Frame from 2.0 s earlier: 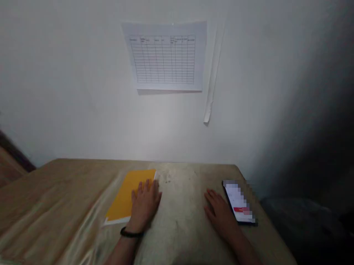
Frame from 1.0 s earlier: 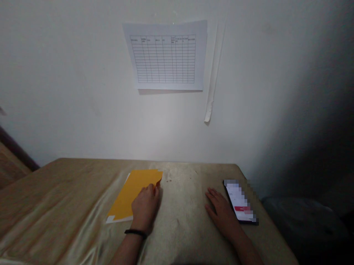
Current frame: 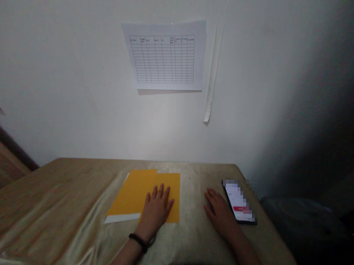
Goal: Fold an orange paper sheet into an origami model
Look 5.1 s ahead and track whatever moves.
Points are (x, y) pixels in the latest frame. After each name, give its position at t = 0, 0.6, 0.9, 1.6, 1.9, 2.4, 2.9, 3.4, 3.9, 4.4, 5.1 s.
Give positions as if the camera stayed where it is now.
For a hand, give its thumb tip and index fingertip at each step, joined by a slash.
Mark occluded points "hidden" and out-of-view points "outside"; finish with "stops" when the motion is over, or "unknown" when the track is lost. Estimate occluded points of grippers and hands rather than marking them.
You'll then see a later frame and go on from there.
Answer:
orange paper sheet: (161, 197) (195, 208) (194, 209) (194, 207) (193, 207) (193, 207) (193, 200) (193, 196) (192, 190) stops
left hand: (171, 200)/(169, 188) (196, 211)/(196, 199) (189, 201)/(189, 190) (190, 201)/(186, 184) (191, 202)/(191, 185) (189, 205)/(187, 185) (183, 215)/(187, 194) (181, 219)/(187, 197) (181, 198)/(183, 190) (182, 192)/(186, 185) (185, 196)/(188, 190)
right hand: (207, 206)/(205, 193) (205, 209)/(203, 195) (201, 205)/(197, 190) (199, 194)/(199, 184) (196, 195)/(193, 184) (197, 196)/(200, 184) (209, 196)/(199, 191) (212, 204)/(199, 195) (210, 200)/(201, 192) (204, 191)/(204, 181) (204, 191)/(203, 193)

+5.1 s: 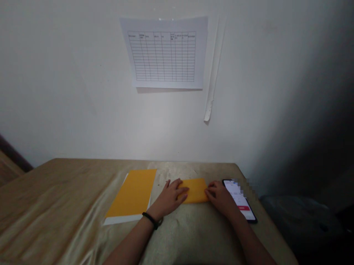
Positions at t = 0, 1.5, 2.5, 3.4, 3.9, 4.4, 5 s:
left hand: (187, 196)/(189, 190) (185, 192)/(188, 184) (183, 192)/(188, 184) (180, 193)/(178, 186) stops
right hand: (206, 191)/(205, 193) (203, 193)/(202, 187) (203, 192)/(201, 186) stops

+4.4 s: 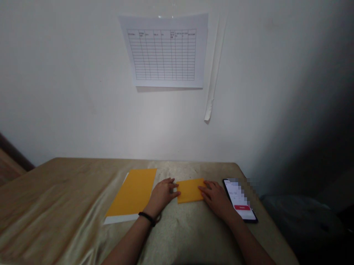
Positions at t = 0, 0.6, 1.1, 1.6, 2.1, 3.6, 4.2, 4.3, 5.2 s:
left hand: (179, 193)/(178, 186) (178, 191)/(178, 185) (180, 192)/(178, 185) (188, 196)/(184, 186) (191, 200)/(186, 185) (180, 204)/(182, 187) (192, 200)/(186, 189) (193, 199)/(186, 189) (178, 203)/(183, 189)
right hand: (203, 193)/(199, 187) (203, 192)/(199, 186) (203, 193)/(200, 186) (201, 195)/(199, 187) (196, 198)/(200, 186) (205, 196)/(201, 189) (196, 199)/(194, 191) (194, 198)/(194, 189) (213, 203)/(200, 189)

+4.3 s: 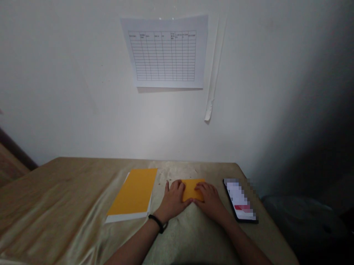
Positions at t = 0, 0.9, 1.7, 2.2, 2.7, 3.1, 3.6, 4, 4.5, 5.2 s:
orange paper sheet: (192, 190) (192, 191) (192, 190) (192, 190) (192, 191) (192, 191) (192, 189) (193, 189) (193, 195) (193, 200)
left hand: (193, 199)/(186, 189) (178, 203)/(183, 189) (189, 201)/(183, 189) (187, 202)/(183, 188) (179, 202)/(183, 189) (176, 203)/(182, 189) (178, 202)/(182, 186) (185, 203)/(185, 187) (182, 193)/(185, 193) (184, 206)/(187, 197)
right hand: (194, 199)/(194, 190) (212, 204)/(199, 189) (195, 200)/(199, 188) (197, 200)/(200, 186) (208, 201)/(201, 186) (213, 202)/(201, 188) (208, 200)/(200, 190) (207, 197)/(198, 193) (204, 197)/(197, 193) (203, 196)/(199, 194)

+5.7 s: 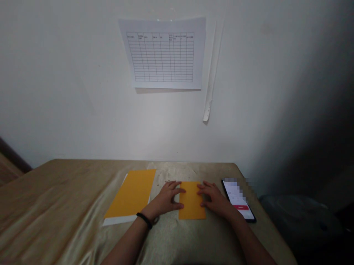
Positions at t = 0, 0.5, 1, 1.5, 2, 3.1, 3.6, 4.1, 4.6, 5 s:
orange paper sheet: (192, 200) (192, 200) (192, 200) (191, 194) (191, 188) stops
left hand: (182, 209)/(185, 192) (188, 234)/(190, 206) (188, 218)/(188, 212) (186, 195)/(188, 196) (183, 192)/(180, 173) (184, 191)/(187, 189) stops
right hand: (203, 204)/(198, 195) (203, 201)/(199, 201) (212, 202)/(201, 201) (203, 202)/(202, 202) (202, 191)/(199, 189) (202, 193)/(197, 192) stops

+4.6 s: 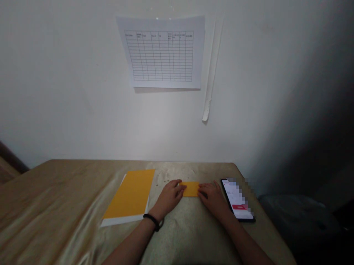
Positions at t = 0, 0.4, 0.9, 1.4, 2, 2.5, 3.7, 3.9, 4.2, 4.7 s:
left hand: (182, 190)/(186, 187) (182, 192)/(188, 188) (190, 195)/(186, 188) (184, 195)/(187, 187) (181, 197)/(187, 188) (189, 197)/(186, 187) (178, 196)/(186, 188) (178, 197)/(186, 188) (185, 195)/(186, 188) (188, 196)/(185, 187)
right hand: (200, 192)/(197, 192) (200, 193)/(195, 192) (192, 195)/(196, 192) (200, 195)/(193, 188) (206, 196)/(195, 188) (193, 195)/(195, 188) (205, 198)/(196, 190) (206, 197)/(196, 189) (196, 196)/(196, 188) (192, 194)/(196, 186)

